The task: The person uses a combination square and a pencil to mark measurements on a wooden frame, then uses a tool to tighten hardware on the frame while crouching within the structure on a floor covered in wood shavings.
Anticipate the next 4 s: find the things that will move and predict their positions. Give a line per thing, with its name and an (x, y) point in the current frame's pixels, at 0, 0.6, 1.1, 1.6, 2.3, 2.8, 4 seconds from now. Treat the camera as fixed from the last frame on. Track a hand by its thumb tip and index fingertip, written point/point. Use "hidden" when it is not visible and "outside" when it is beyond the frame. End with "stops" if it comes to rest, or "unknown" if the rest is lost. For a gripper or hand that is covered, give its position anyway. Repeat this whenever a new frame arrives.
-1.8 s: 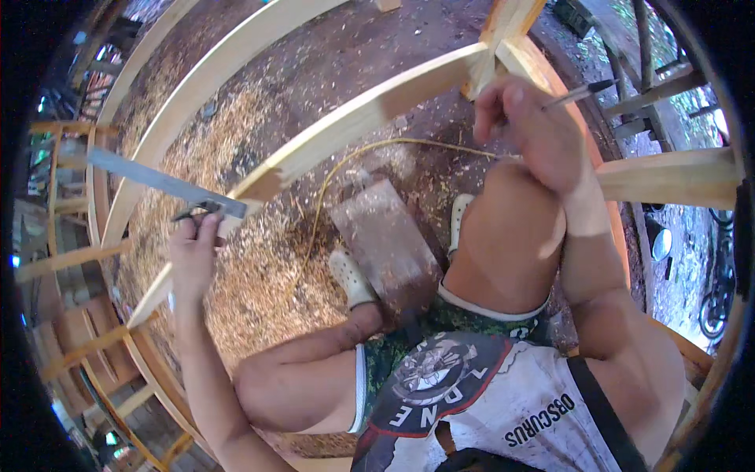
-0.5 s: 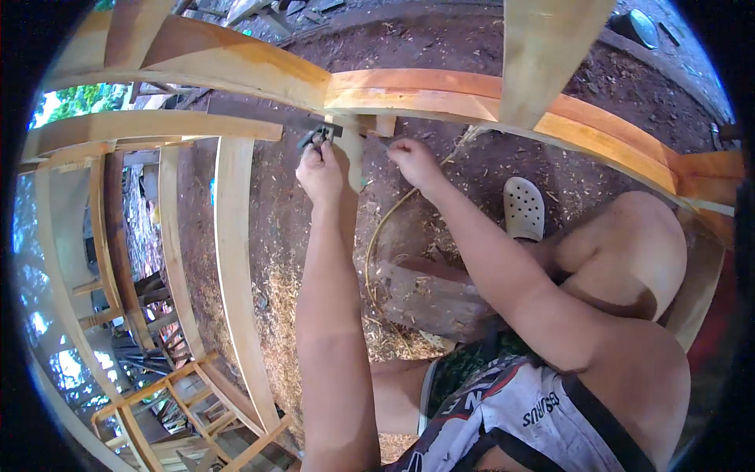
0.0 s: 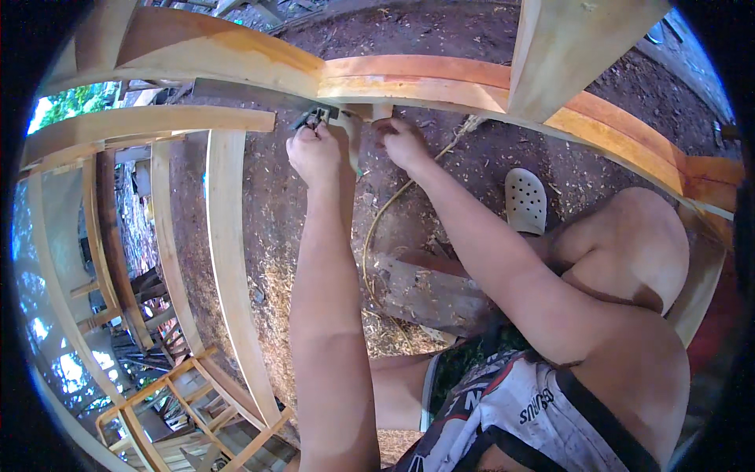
metal combination square: (289, 103) (290, 100) (289, 101) (300, 109) (276, 225) (277, 263) (284, 247)
marking pen with black tip: (370, 123) (365, 121) (363, 124) (364, 133) (397, 161) (365, 202) (350, 249)
left hand: (322, 119)/(315, 130) (322, 119)/(317, 130) (322, 122)/(316, 131) (321, 125)/(316, 136) (311, 231)/(307, 234) (312, 271)/(308, 274) (314, 262)/(313, 265)
right hand: (380, 130)/(374, 123) (379, 131)/(372, 124) (375, 132)/(368, 127) (376, 140)/(370, 134) (400, 170)/(398, 158) (377, 199)/(373, 205) (355, 248)/(361, 254)

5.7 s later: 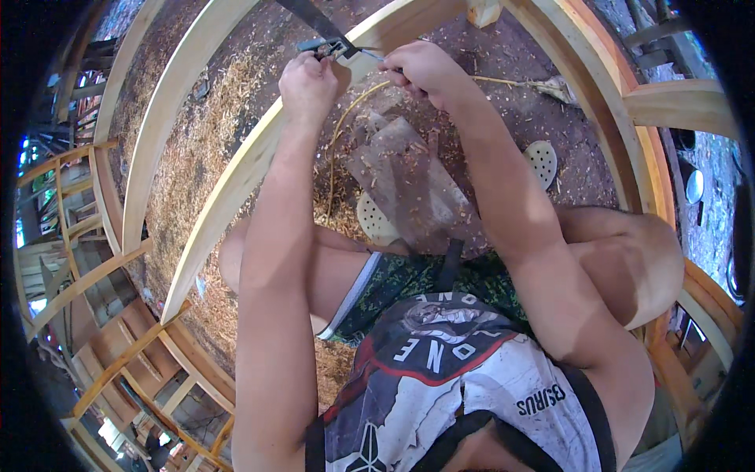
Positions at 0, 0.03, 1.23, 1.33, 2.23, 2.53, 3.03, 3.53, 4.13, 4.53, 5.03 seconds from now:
marking pen with black tip: (380, 57) (381, 57) (396, 66) (395, 67) (380, 75) (378, 74) (379, 75) (375, 76) (371, 78) (370, 87) (375, 80)
right hand: (388, 62)/(383, 69) (388, 62)/(383, 70) (410, 73)/(405, 66) (406, 72)/(403, 65) (388, 81)/(381, 81) (387, 83)/(379, 82) (385, 87)/(378, 81) (383, 88)/(378, 79) (377, 89)/(365, 82) (378, 102)/(368, 91) (379, 92)/(373, 78)

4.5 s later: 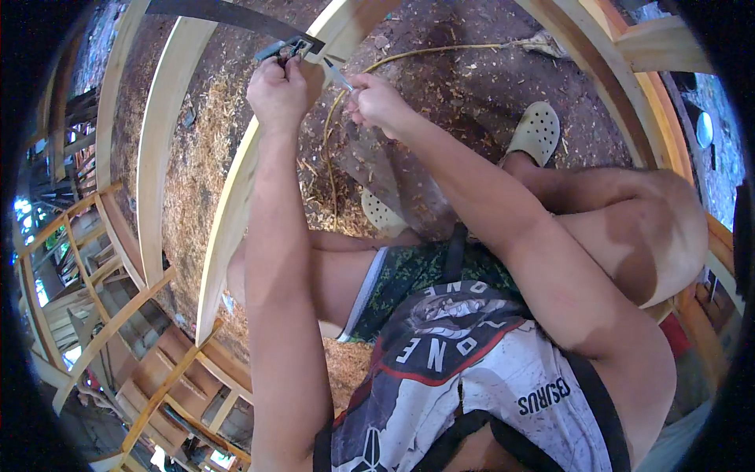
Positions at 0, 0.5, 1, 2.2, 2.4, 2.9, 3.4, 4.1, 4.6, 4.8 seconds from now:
metal combination square: (263, 22) (264, 21) (264, 20) (171, 119) (165, 182) (147, 239) (163, 216) (200, 195) (191, 165) (205, 154)
marking pen with black tip: (344, 80) (348, 72) (341, 77) (236, 97) (216, 103) (158, 212) (186, 193) (237, 185) (278, 148) (279, 144)
left hand: (295, 54)/(287, 64) (296, 53)/(287, 59) (297, 53)/(287, 57) (174, 139)/(172, 142) (181, 197)/(179, 199) (170, 256)/(177, 256) (195, 228)/(203, 241) (238, 209)/(242, 218) (223, 187)/(218, 184) (225, 175)/(221, 172)
right hand: (356, 94)/(344, 85) (355, 84)/(346, 71) (350, 91)/(337, 81) (258, 7)/(241, 25) (213, 114)/(210, 120) (172, 233)/(181, 229) (203, 207)/(210, 208) (241, 195)/(246, 197) (286, 148)/(286, 155) (285, 147)/(285, 154)

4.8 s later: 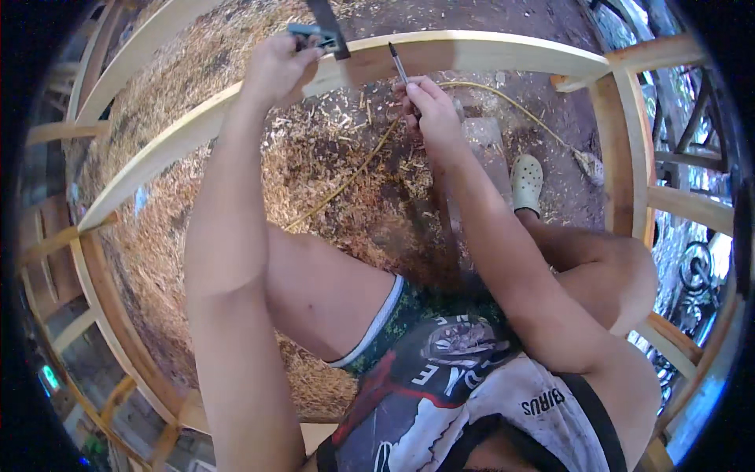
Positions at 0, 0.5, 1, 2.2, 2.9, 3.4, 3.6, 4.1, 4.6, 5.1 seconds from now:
metal combination square: (323, 14) (325, 9) (338, 38) (348, 24) (347, 14) (348, 18) (348, 18) (346, 18) (347, 18) (340, 21)
marking pen with black tip: (405, 79) (396, 107) (394, 104) (390, 92) (389, 84) (388, 83) (388, 85) (385, 86) (386, 85) (387, 100)
left hand: (319, 51)/(310, 46) (329, 52)/(317, 50) (330, 56)/(317, 57) (326, 55)/(320, 56) (326, 56)/(319, 58) stops
right hand: (409, 87)/(398, 91) (395, 101)/(390, 101) (392, 91)/(384, 96) (384, 77)/(376, 87) (383, 70)/(374, 78) (381, 65)/(372, 76) (381, 70)/(371, 79) (379, 71)/(372, 78) (378, 72)/(370, 79) (383, 85)/(376, 91)

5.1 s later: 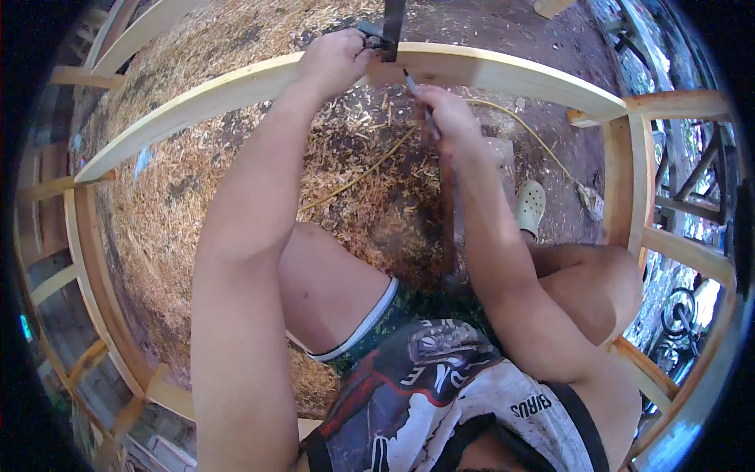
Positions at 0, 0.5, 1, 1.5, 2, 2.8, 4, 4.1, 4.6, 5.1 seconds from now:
marking pen with black tip: (421, 103) (399, 89) (401, 90) (402, 88) (402, 89) (413, 90) (414, 89) (409, 88) stops
left hand: (370, 49)/(359, 47) (376, 48)/(360, 44) (382, 48)/(363, 47) (384, 47)/(367, 47) (382, 47)/(364, 48) (387, 47)/(366, 45) stops
right hand: (421, 87)/(412, 92) (402, 93)/(396, 87) (405, 93)/(398, 89) (406, 92)/(399, 88) (402, 92)/(394, 92) (414, 93)/(406, 85) (415, 92)/(407, 84) (410, 92)/(403, 85) (404, 91)/(397, 86) (404, 90)/(397, 85)

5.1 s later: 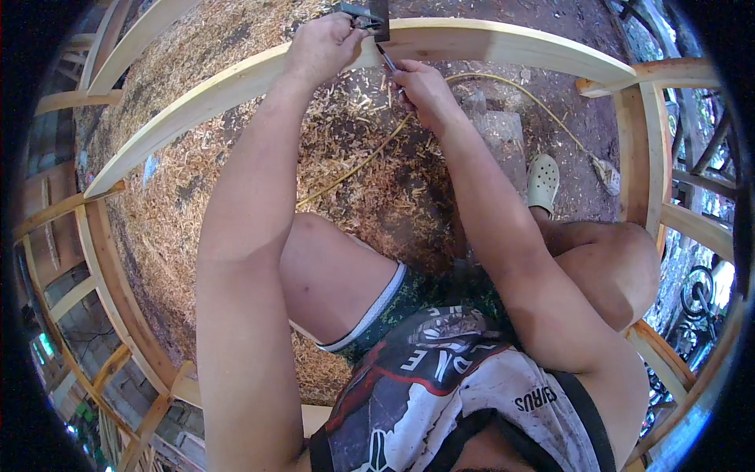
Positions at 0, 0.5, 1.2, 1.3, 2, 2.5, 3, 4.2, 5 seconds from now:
metal combination square: (380, 8) (378, 9) (230, 21) (233, 23) (210, 29) (224, 38) (155, 103) (129, 69) (161, 56)
marking pen with black tip: (393, 70) (404, 69) (425, 38) (426, 36) (450, 3) hidden hidden (525, 51) (555, 285)
left hand: (368, 29)/(347, 33) (365, 29)/(347, 33) (270, 19)/(264, 31) (267, 20)/(259, 32) (235, 36)/(234, 47) (241, 47)/(240, 55) (176, 107)/(185, 110) (148, 61)/(160, 69) (186, 52)/(193, 65)
right hand: (393, 72)/(386, 67) (404, 70)/(397, 66) outside outside outside outside (392, 25)/(400, 20) (490, 22)/(500, 19) (563, 235)/(578, 223)

